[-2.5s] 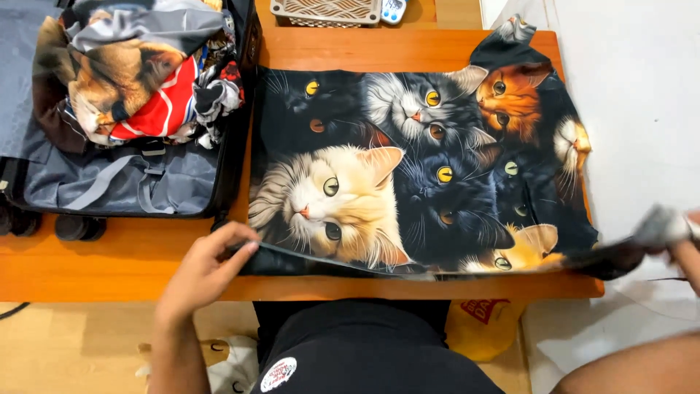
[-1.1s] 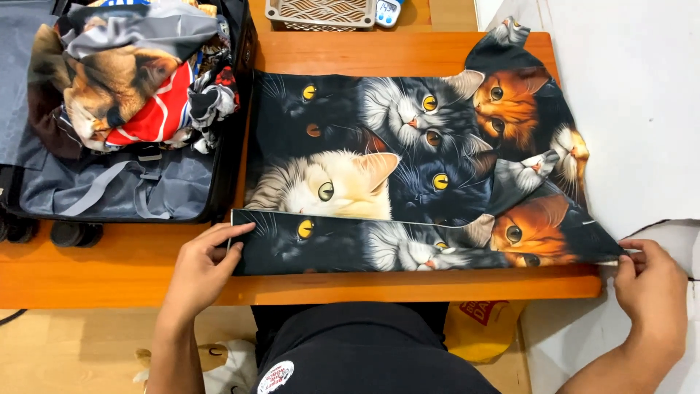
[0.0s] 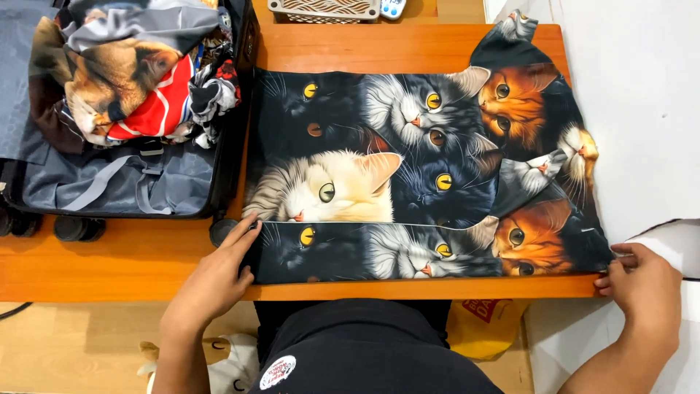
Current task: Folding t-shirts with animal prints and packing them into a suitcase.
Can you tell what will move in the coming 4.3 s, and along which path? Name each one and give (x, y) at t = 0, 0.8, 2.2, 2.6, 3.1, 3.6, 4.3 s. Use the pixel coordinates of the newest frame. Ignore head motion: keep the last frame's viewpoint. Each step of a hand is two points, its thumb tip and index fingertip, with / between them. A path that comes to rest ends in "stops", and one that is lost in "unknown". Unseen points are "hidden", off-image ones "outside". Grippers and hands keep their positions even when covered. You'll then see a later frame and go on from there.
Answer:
left hand: (249, 272)/(259, 224) (258, 273)/(262, 225) (250, 251)/(247, 219) (243, 250)/(247, 211) (244, 247)/(249, 209) (263, 238)/(252, 208) (370, 254)/(364, 206)
right hand: (619, 263)/(614, 250) (593, 199)/(596, 183) (607, 231)/(609, 233) (618, 255)/(626, 262) (611, 260)/(610, 262) (608, 248)/(616, 249) (426, 235)/(450, 190)

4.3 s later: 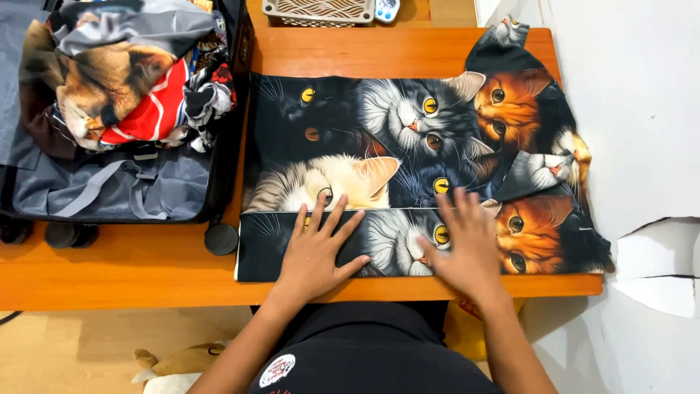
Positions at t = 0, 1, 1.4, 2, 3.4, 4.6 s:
black cat-print t-shirt: (421, 177) (418, 198) stops
left hand: (366, 257)/(360, 210) (324, 280)/(300, 219) (368, 265)/(343, 206) (529, 248)/(538, 206) (517, 217)/(528, 195) (503, 214)/(519, 194)
right hand: (422, 238)/(446, 193) (539, 252)/(576, 217) (550, 227)/(578, 200) (580, 192)/(575, 180) (562, 193)/(570, 191) (575, 196)/(569, 184)

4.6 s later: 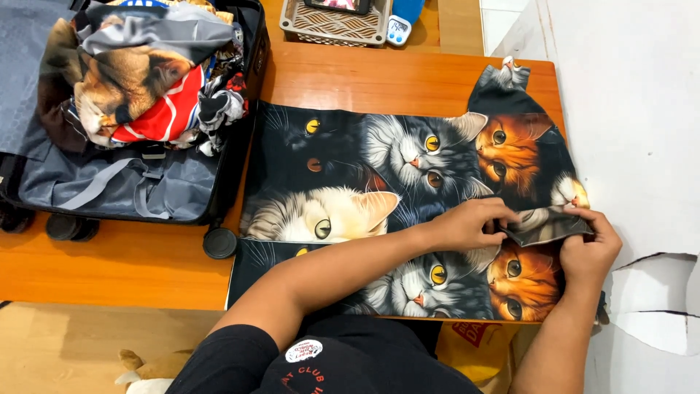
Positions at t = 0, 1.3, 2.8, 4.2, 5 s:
left hand: (503, 237)/(520, 219) (504, 309)/(511, 300) (509, 304)/(531, 280) (380, 143)/(363, 110) (372, 142)/(369, 129)
right hand: (574, 225)/(568, 212) (577, 280)/(577, 274) (546, 234)/(557, 211) (454, 165)/(461, 138) (454, 168)/(460, 141)

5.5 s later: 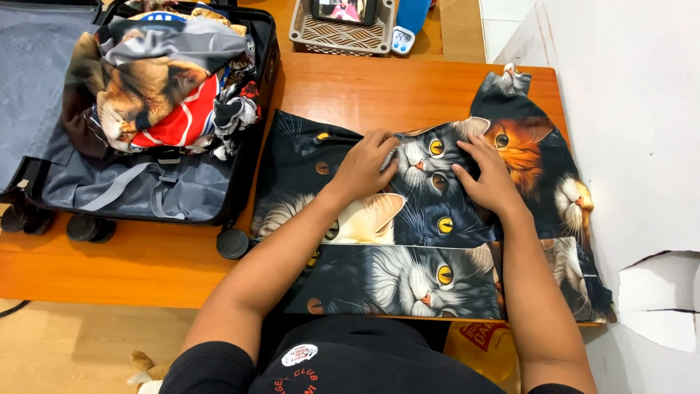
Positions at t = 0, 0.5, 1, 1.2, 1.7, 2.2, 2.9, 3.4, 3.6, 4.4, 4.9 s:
left hand: (397, 161)/(397, 145) (393, 153)/(392, 135) (401, 169)/(402, 164) (404, 177)/(404, 172) (402, 177)/(402, 167) (402, 182)/(405, 172) (402, 180)/(404, 171) (401, 164)/(398, 160) (398, 157)/(392, 154) (348, 123)/(340, 126) (336, 115)/(328, 115)
right hand: (455, 169)/(459, 144) (457, 165)/(464, 137) (423, 187)/(424, 157) (434, 171)/(441, 145) (457, 158)/(461, 157) (463, 150)/(465, 141) (512, 138)/(517, 139) (558, 143)/(537, 130) (538, 141)/(528, 136) (560, 142)/(533, 130) (560, 139)/(535, 128)

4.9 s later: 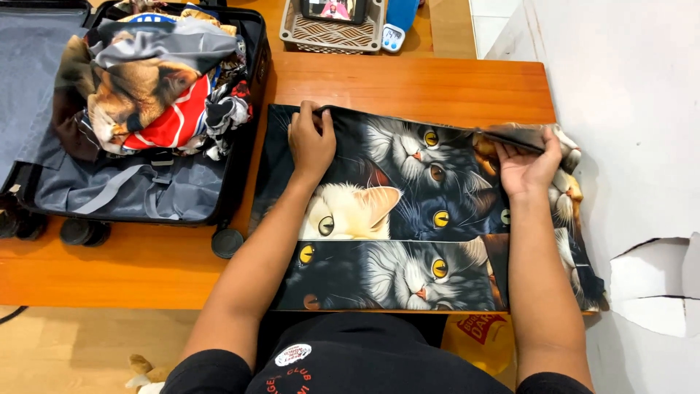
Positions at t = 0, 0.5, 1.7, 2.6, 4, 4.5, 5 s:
black cat-print t-shirt: (423, 213) (424, 216) (425, 217) (424, 216) (419, 245) stops
left hand: (328, 112)/(320, 113) (323, 125)/(319, 122) (326, 122)/(315, 120) (295, 116)/(288, 109) (272, 234)/(269, 229) (271, 243)/(266, 238) (287, 193)/(284, 180)
right hand: (551, 130)/(526, 121) (550, 133)/(529, 122) (561, 131)/(534, 121) (572, 133)/(556, 108) (608, 268)/(614, 266) (595, 273)/(589, 265) (569, 194)/(583, 201)

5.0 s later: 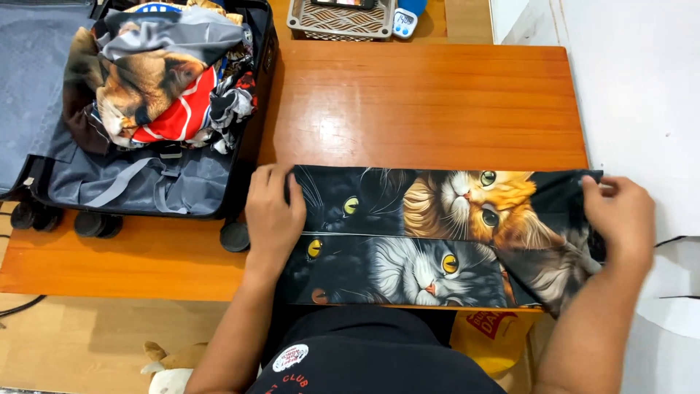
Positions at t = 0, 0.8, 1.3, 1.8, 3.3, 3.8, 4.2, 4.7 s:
left hand: (295, 181)/(292, 167) (315, 173)/(302, 151) (297, 162)/(294, 157) (300, 165)/(295, 154) (289, 229)/(291, 218) (285, 233)/(283, 227) (325, 191)/(320, 184) (336, 184)/(328, 158)
right hand: (586, 181)/(601, 188) (623, 170)/(622, 170) (591, 169)/(595, 173) (610, 171)/(614, 164) (586, 174)/(591, 168) (592, 173)/(590, 169) (593, 167)/(594, 160) (605, 160)/(604, 150)

